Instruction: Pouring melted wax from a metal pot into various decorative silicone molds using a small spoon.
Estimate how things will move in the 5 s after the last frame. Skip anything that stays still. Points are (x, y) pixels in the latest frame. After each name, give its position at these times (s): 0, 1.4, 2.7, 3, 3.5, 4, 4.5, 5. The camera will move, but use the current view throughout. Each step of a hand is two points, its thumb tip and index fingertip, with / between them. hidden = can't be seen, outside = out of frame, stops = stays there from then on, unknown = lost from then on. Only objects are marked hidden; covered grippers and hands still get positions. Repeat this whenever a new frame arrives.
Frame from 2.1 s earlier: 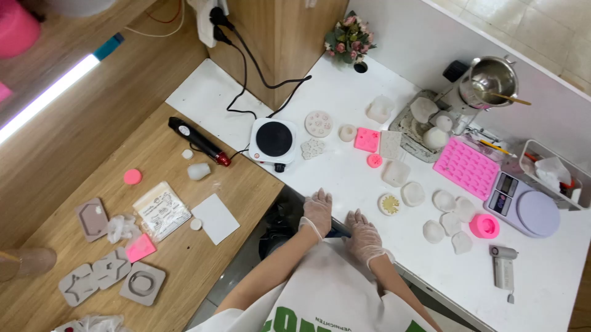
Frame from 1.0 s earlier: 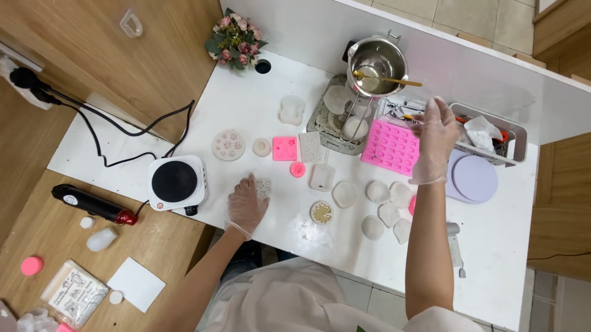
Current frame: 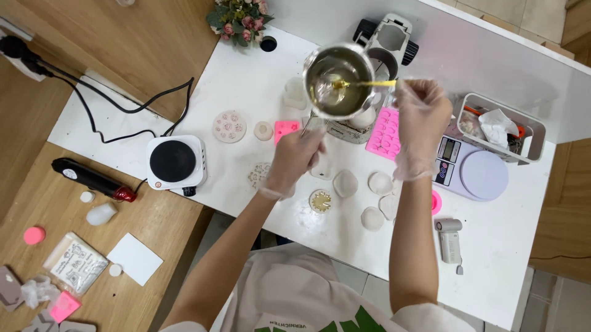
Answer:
small metal melting pot: (339, 82) (154, 230) (169, 217) stops
small gold spoon: (366, 84) (175, 235) (213, 216) (216, 215) (230, 217) (230, 219) (218, 226) (194, 234)
left hand: (323, 135)/(322, 153) (192, 259)/(195, 273) (200, 243)/(206, 257) (202, 244)/(208, 255) stops
right hand: (400, 81)/(403, 80) (236, 205)/(229, 208) (270, 194)/(264, 197) (272, 193)/(265, 196) (285, 196)/(279, 199) (283, 199)/(277, 201) (273, 202)/(266, 204) (243, 215)/(239, 215)

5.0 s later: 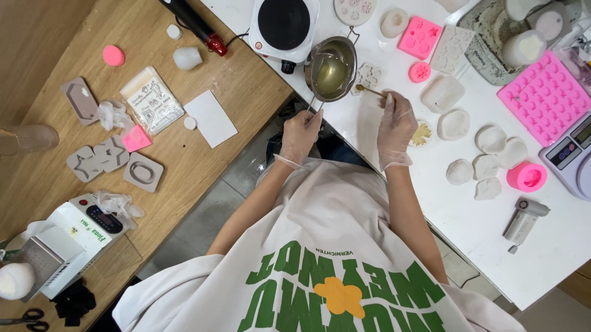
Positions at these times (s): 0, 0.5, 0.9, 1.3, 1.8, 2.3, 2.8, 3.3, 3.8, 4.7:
right hand: (389, 94)/(383, 93) (419, 90)/(408, 89) (393, 87)/(383, 87) (405, 92)/(397, 92) (414, 98)/(406, 96) (404, 93)/(395, 91) (413, 92)/(403, 89) (390, 86)/(380, 86) (410, 89)/(401, 89) (408, 90)/(399, 89)

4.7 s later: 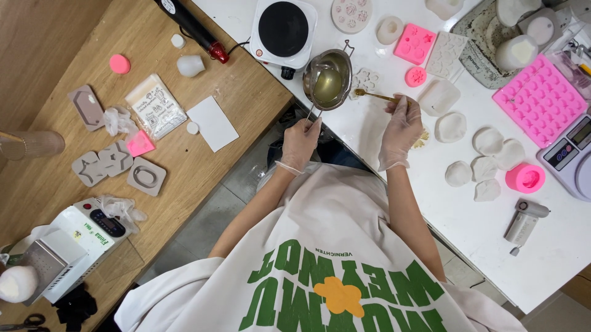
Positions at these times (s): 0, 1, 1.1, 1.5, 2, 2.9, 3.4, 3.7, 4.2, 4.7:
small gold spoon: (377, 95) (356, 95) (355, 95) (376, 90) (377, 87) (359, 94) (362, 92) (377, 90) (376, 89) (374, 87)
right hand: (405, 96)/(396, 95) (384, 93)/(374, 94) (385, 95)/(376, 96) (410, 95)/(402, 94) (405, 92)/(397, 89) (384, 94)/(376, 94) (393, 95)/(386, 95) (411, 97)/(404, 95) (400, 92)/(393, 88) (393, 92)/(387, 88)

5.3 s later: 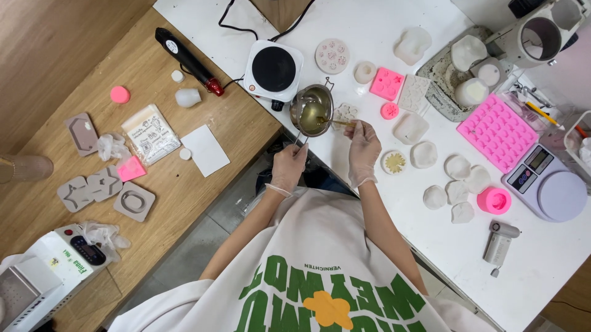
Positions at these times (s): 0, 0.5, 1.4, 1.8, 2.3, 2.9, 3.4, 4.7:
small gold spoon: (338, 122) (344, 122) (354, 117) (350, 119) (357, 116) (336, 123) (356, 119) (353, 118)
right hand: (359, 122)/(352, 122) (371, 125)/(365, 124) (375, 121)/(368, 118) (363, 122)/(359, 118) (382, 120)/(373, 117) (363, 125)/(355, 124) (383, 126)/(379, 125) (365, 125)/(362, 122)

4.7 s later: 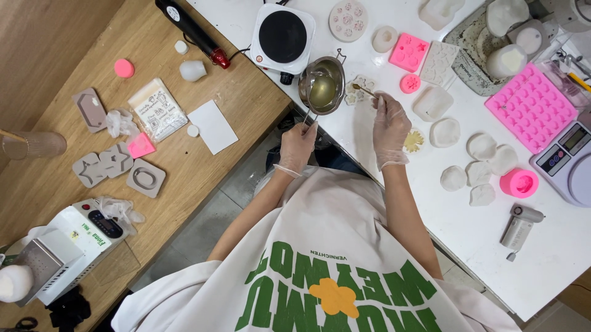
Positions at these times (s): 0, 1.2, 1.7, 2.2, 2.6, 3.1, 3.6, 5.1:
small gold spoon: (367, 90) (367, 100) (380, 99) (378, 97) (372, 96) (362, 95) (356, 101) (377, 96)
right hand: (380, 97)/(377, 94) (398, 105)/(389, 104) (412, 105)/(403, 103) (405, 100)/(397, 99) (386, 104)/(381, 100) (391, 97)/(381, 95) (384, 103)/(378, 103) (401, 102)/(392, 98)

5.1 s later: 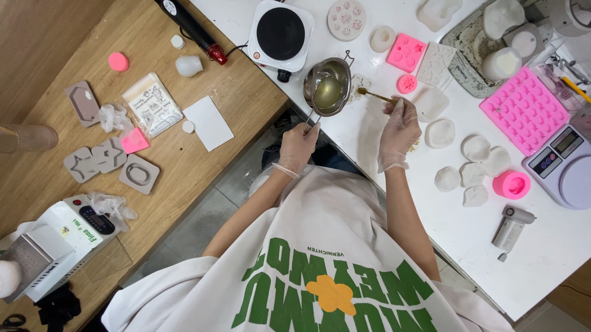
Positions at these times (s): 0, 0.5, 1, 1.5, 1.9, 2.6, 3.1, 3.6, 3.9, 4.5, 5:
small metal melting pot: (328, 87) (327, 87) (334, 82) (343, 71) (340, 65) (338, 68) (337, 68) (349, 69) (349, 69) (339, 69) (339, 71)
small gold spoon: (378, 96) (379, 98) (360, 94) (370, 89) (383, 91) (386, 89) (384, 88) (372, 84) (372, 85) (386, 96) (381, 92)
left hand: (317, 128)/(314, 139) (316, 128)/(314, 139) (319, 126)/(316, 136) (327, 114)/(322, 128) (325, 109)/(319, 123) (325, 110)/(318, 123) (325, 110)/(318, 124) (333, 113)/(326, 127) (333, 112)/(326, 127) (327, 111)/(320, 124) (328, 113)/(321, 125)
right hand: (401, 102)/(393, 98) (410, 105)/(402, 102) (384, 94)/(375, 93) (402, 93)/(395, 93) (413, 99)/(411, 97) (409, 93)/(401, 90) (413, 93)/(405, 91) (398, 85)/(389, 83) (406, 90)/(399, 90) (416, 103)/(411, 101) (403, 96)/(395, 93)

